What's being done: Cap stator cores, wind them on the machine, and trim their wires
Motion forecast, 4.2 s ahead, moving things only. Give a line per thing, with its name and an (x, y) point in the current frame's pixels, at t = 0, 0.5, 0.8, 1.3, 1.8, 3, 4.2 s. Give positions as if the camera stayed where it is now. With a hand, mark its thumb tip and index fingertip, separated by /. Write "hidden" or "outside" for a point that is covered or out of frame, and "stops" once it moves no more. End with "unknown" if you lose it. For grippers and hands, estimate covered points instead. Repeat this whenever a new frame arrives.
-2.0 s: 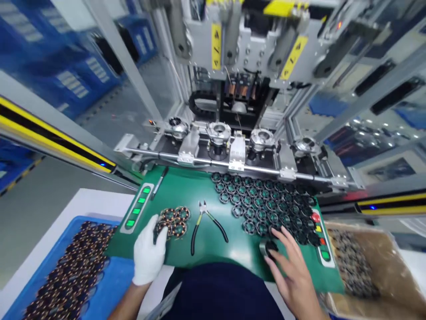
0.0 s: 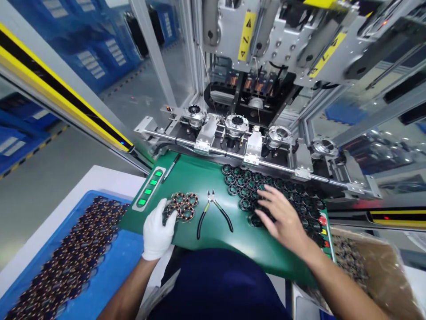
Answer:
black-capped stator core: (256, 219) (262, 202) (285, 125) (278, 132) stops
black-capped stator core: hidden (266, 223) (266, 223) (266, 223) (266, 223) (329, 139) (326, 143)
right hand: (258, 212)/(256, 204) (268, 210)/(262, 204) (287, 129)/(282, 129) (288, 136)/(277, 135) (284, 154)/(272, 141) (334, 142)/(330, 141) (361, 253)/(371, 235)

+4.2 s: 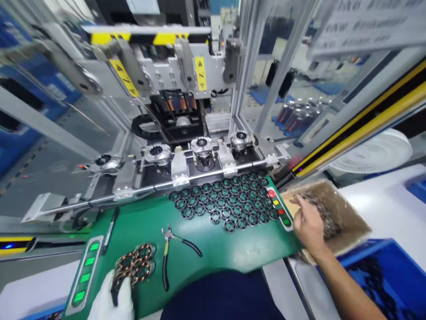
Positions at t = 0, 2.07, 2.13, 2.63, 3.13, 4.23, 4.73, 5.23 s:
copper-wound stator: (122, 279) (122, 279) (122, 279) (123, 283) outside outside outside outside
left hand: (125, 277)/(110, 272) (112, 299)/(99, 286) (111, 306)/(98, 291) (139, 277)/(110, 267) outside outside outside outside

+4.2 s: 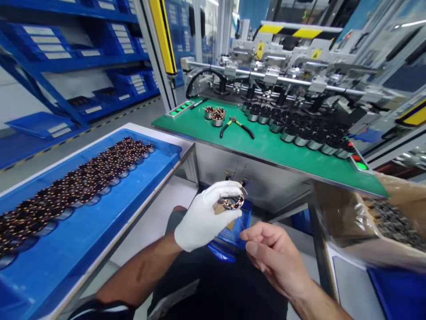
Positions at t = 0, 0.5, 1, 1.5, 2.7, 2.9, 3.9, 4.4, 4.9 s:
copper-wound stator: (232, 200) (231, 208) (235, 217) (239, 229) (236, 227) (234, 227) (237, 233) (241, 238) (240, 236)
left hand: (233, 210)/(240, 197) (234, 217)/(231, 186) (237, 223)/(237, 190) (242, 236)/(246, 195) (240, 234)/(247, 220) (237, 235)/(245, 221) (238, 242)/(251, 225) (255, 265)/(255, 248) (244, 242)/(253, 227)
right hand: (245, 244)/(240, 242) (238, 229)/(250, 215) (247, 217)/(251, 221) (254, 209)/(255, 218) (254, 224)/(254, 234) (259, 221)/(255, 224) (258, 247)/(253, 247) (253, 251)/(247, 252) (255, 244)/(250, 242)

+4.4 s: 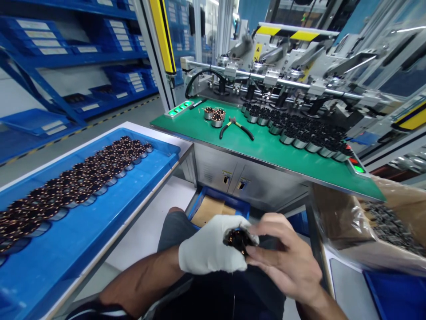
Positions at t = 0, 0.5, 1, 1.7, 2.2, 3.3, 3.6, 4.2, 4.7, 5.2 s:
copper-wound stator: (240, 240) (239, 238) (238, 235) (241, 229) (247, 248) (256, 247) (251, 220) (251, 231) (229, 219) (203, 207)
left hand: (254, 267)/(255, 250) (243, 244)/(252, 229) (247, 242)/(250, 231) (245, 253)/(246, 215) (246, 242)/(253, 258) (232, 198)/(256, 219) (259, 249)/(257, 208) (257, 247)/(260, 227) (231, 224)/(237, 208) (207, 217)/(204, 194)
right hand: (252, 254)/(247, 255) (254, 246)/(249, 245) (260, 239)/(254, 245) (264, 230)/(258, 238) (268, 251)/(261, 254) (279, 238)/(276, 247) (275, 225)/(273, 229) (269, 221)/(267, 228) (250, 170)/(250, 177) (224, 137)/(236, 128)

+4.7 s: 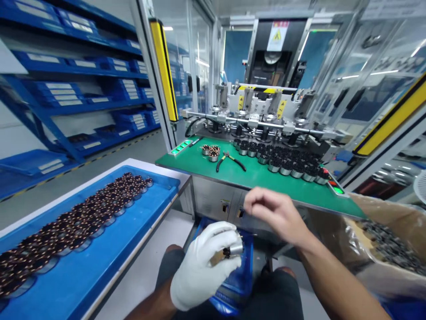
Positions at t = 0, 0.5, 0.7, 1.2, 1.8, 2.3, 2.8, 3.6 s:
copper-wound stator: (232, 250) (207, 240) (206, 238) (226, 240) (231, 240) (230, 240) (230, 238) (229, 249)
black and green wire cutters: (228, 160) (227, 163) (245, 177) (258, 287) (257, 279) (254, 277) (263, 271) (255, 278)
left hand: (234, 256)/(238, 238) (212, 250)/(208, 226) (208, 242)/(208, 230) (228, 248)/(228, 234) (233, 246)/(233, 233) (233, 245)/(234, 233) (234, 252)/(227, 222) (238, 265)/(231, 233)
right hand: (245, 202)/(246, 207) (221, 170)/(231, 161) (246, 187)/(244, 171) (252, 315)/(250, 269) (254, 306)/(250, 260) (255, 304)/(249, 260) (267, 305)/(258, 261) (262, 310)/(248, 266)

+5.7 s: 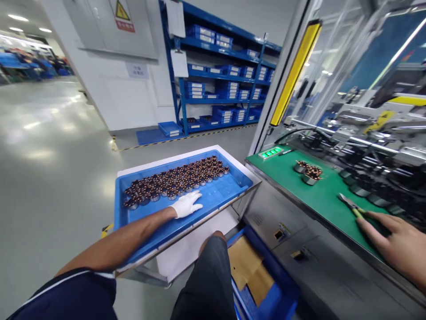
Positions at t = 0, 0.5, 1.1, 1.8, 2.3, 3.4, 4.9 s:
copper-wound stator: (310, 176) (310, 176) (310, 173) (333, 265) (342, 292) (332, 316) outside
black and green wire cutters: hidden (357, 210) (361, 209) (383, 223) stops
left hand: (204, 205)/(204, 196) (228, 179)/(226, 173) (313, 182)/(314, 175) (303, 270)/(357, 274) outside/(360, 315) outside/(349, 283) outside

